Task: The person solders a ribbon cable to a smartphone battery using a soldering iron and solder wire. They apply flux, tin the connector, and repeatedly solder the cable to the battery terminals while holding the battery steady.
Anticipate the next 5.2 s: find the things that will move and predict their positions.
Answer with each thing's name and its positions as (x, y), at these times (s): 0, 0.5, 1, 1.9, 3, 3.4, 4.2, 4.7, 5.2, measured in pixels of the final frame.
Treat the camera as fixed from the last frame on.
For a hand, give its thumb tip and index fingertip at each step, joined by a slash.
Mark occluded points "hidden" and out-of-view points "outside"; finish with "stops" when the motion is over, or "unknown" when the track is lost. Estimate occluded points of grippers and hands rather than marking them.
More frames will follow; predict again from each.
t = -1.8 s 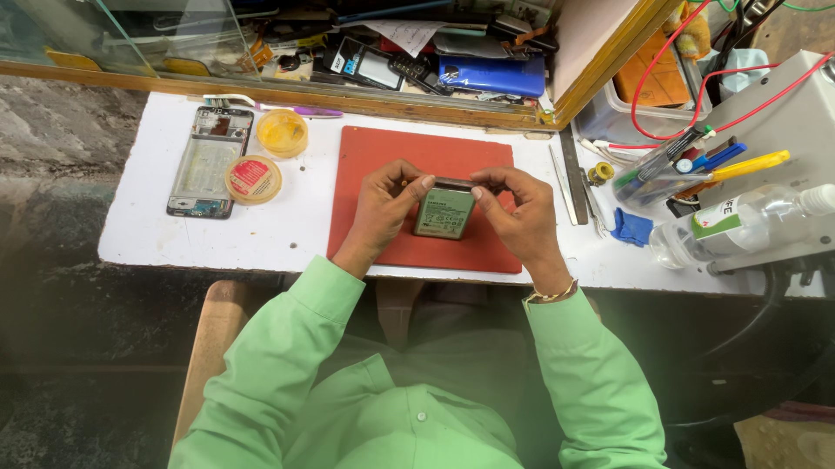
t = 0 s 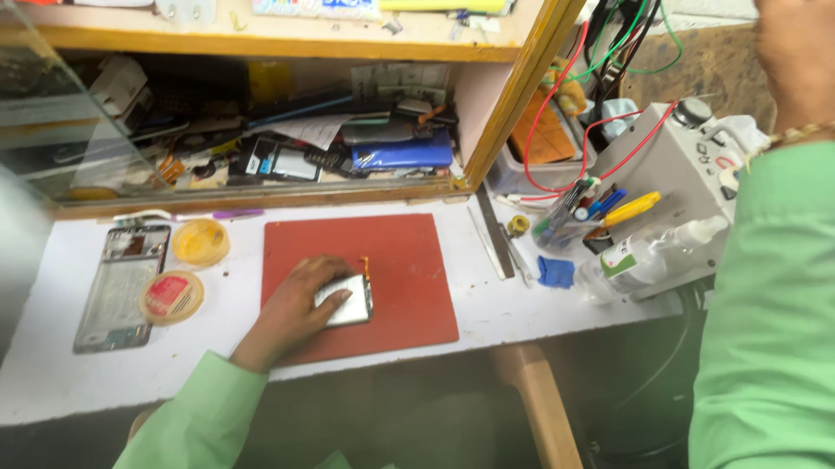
silver phone battery with ribbon cable: (343, 301) (339, 309) (332, 311) (321, 301) (345, 293) (356, 296) stops
black soldering iron: hidden hidden hidden hidden (739, 447) (487, 363) (452, 314) stops
left hand: (348, 294)/(348, 275) (340, 302)/(345, 285) (329, 305)/(336, 288) (323, 303)/(329, 278) (353, 313)/(344, 266) (364, 328)/(360, 267) (366, 328)/(361, 286) stops

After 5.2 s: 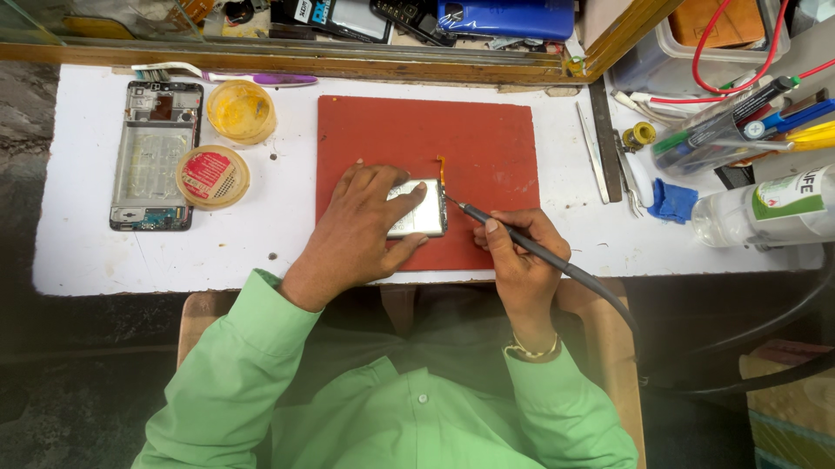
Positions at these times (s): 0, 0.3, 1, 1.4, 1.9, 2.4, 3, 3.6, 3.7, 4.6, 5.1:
black soldering iron: (521, 238) (520, 237) (431, 272) (309, 220) (294, 195) (320, 196) (222, 212) (250, 214) (249, 213) (251, 199) (258, 195)
metal tweezers: (592, 152) (592, 152) (592, 152) (592, 152) (592, 152) (578, 137) (578, 144) (246, 106) (238, 97) (238, 61) (269, 67)
left hand: (421, 239)/(421, 191) (421, 238)/(420, 192) (441, 285)/(442, 275) (310, 213)/(332, 224) (333, 186)/(321, 209) (367, 197)/(337, 207) (271, 195)/(252, 199) (289, 200)/(267, 192) (291, 201)/(269, 193) (294, 194)/(274, 179) (301, 196)/(286, 182)
right hand: (493, 219)/(495, 218) (492, 220)/(494, 220) (415, 268)/(429, 248) (368, 340)/(379, 282) (565, 199)/(566, 194) (577, 144)/(585, 139) (583, 151)/(588, 145) (280, 100)/(254, 72) (270, 93)/(257, 67) (247, 71)/(238, 66) (270, 70)/(268, 59)

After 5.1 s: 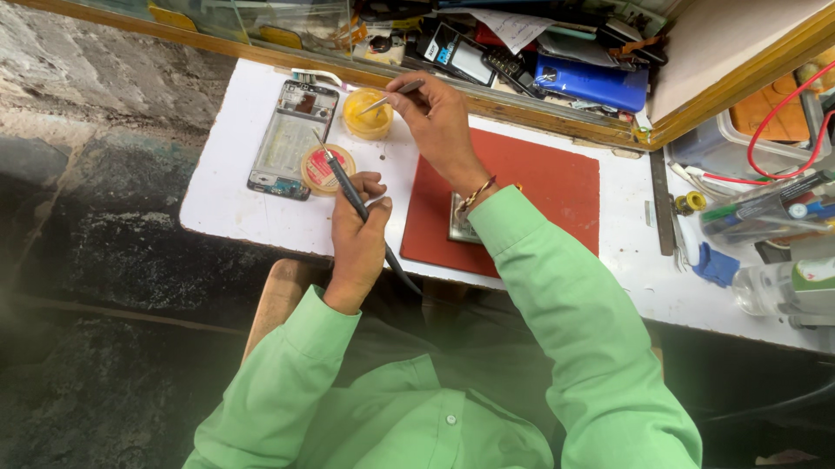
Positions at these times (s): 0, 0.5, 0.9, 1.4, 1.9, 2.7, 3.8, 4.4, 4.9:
black soldering iron: (351, 195) (351, 195) (350, 194) (352, 194) (390, 197) (479, 217) stops
metal tweezers: (391, 95) (396, 96) (402, 95) (425, 90) (560, 201) (570, 251) (567, 251) (565, 253) (574, 250)
left hand: (386, 204)/(377, 190) (385, 201)/(377, 191) (387, 199)/(378, 189) (388, 199)/(381, 191) (427, 212)/(417, 208) (488, 236)/(484, 225) (480, 235)/(481, 228) stops
right hand: (389, 98)/(390, 89) (397, 94)/(397, 85) (404, 93)/(403, 84) (437, 83)/(436, 79) (582, 213)/(586, 210) (561, 258)/(580, 257) (557, 255)/(572, 256) (560, 260)/(579, 261) (573, 248)/(606, 243)

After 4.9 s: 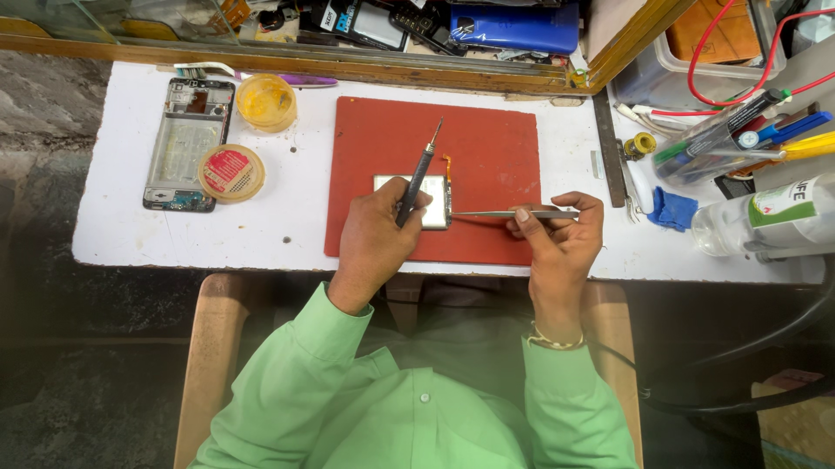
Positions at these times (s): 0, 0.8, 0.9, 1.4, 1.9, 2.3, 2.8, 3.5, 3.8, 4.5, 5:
metal tweezers: (518, 214) (515, 211) (513, 213) (514, 208) (515, 216) (513, 203) (514, 207) (509, 199) (510, 200) (507, 212) (499, 218)
right hand: (522, 210)/(557, 199) (523, 207)/(543, 200) (522, 207)/(543, 200) (523, 203)/(542, 199) (525, 207)/(546, 206) (524, 203)/(544, 204) (524, 203)/(544, 206) (520, 197)/(537, 203) (520, 198)/(539, 206) (515, 216)/(528, 215) (502, 224)/(509, 226)

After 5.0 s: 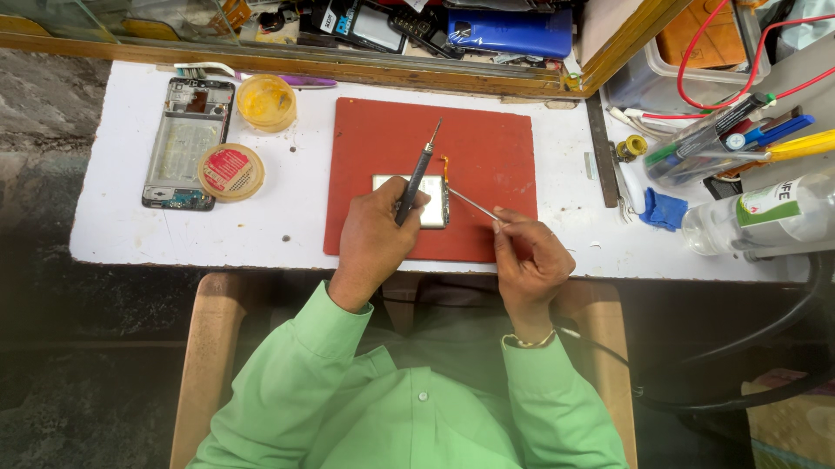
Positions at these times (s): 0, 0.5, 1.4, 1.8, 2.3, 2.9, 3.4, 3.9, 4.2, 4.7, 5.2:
metal tweezers: (496, 218) (493, 227) (499, 221) (503, 217) (504, 210) (507, 230) (506, 229) (602, 196) (648, 180) (629, 178) (627, 190)
left hand: (417, 208)/(420, 203) (418, 208)/(421, 204) (417, 206)/(420, 203) (416, 207)/(421, 201) (417, 206)/(420, 202) (417, 207)/(420, 203) (417, 208)/(421, 202) (417, 206)/(420, 202) (417, 204)/(418, 200) (418, 203)/(417, 201) (455, 199)/(444, 205)
right hand: (499, 224)/(505, 226) (498, 236)/(495, 229) (503, 226)/(507, 218) (508, 218)/(511, 210) (511, 212)/(514, 204) (512, 230)/(514, 222) (512, 230)/(514, 223) (610, 206)/(621, 201) (648, 188)/(663, 193) (635, 186)/(649, 184) (412, 417)/(406, 391)

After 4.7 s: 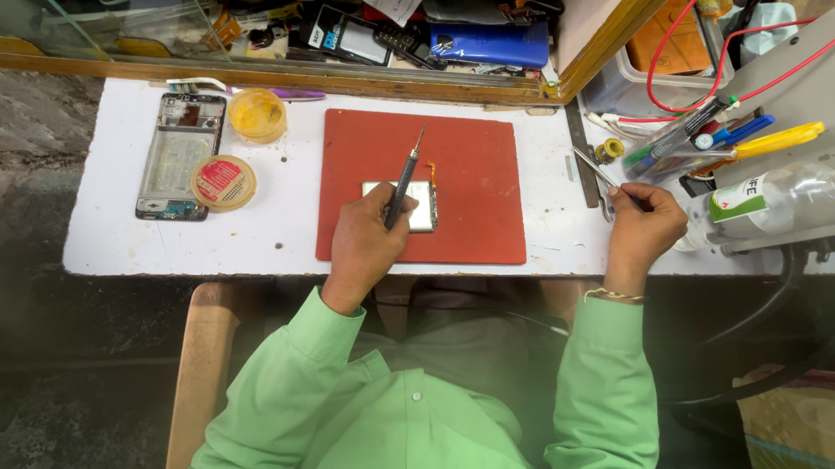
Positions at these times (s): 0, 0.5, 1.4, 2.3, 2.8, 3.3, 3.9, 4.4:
black soldering iron: (402, 190) (414, 188) (507, 276) (541, 265) (510, 292) (520, 303) (558, 304) (517, 322)
left hand: (407, 209)/(407, 207) (443, 203)/(433, 210) (504, 296)/(500, 314) (362, 228)/(339, 207) (361, 227)/(338, 208) (356, 226)/(335, 205) (505, 195)/(497, 186) (592, 152)/(603, 146)
right hand: (616, 189)/(629, 186) (407, 420)/(400, 395) (517, 334)/(516, 305) (539, 261)/(534, 245) (505, 299)/(498, 282) (518, 314)/(514, 295) (564, 298)/(552, 291) (513, 332)/(510, 312)

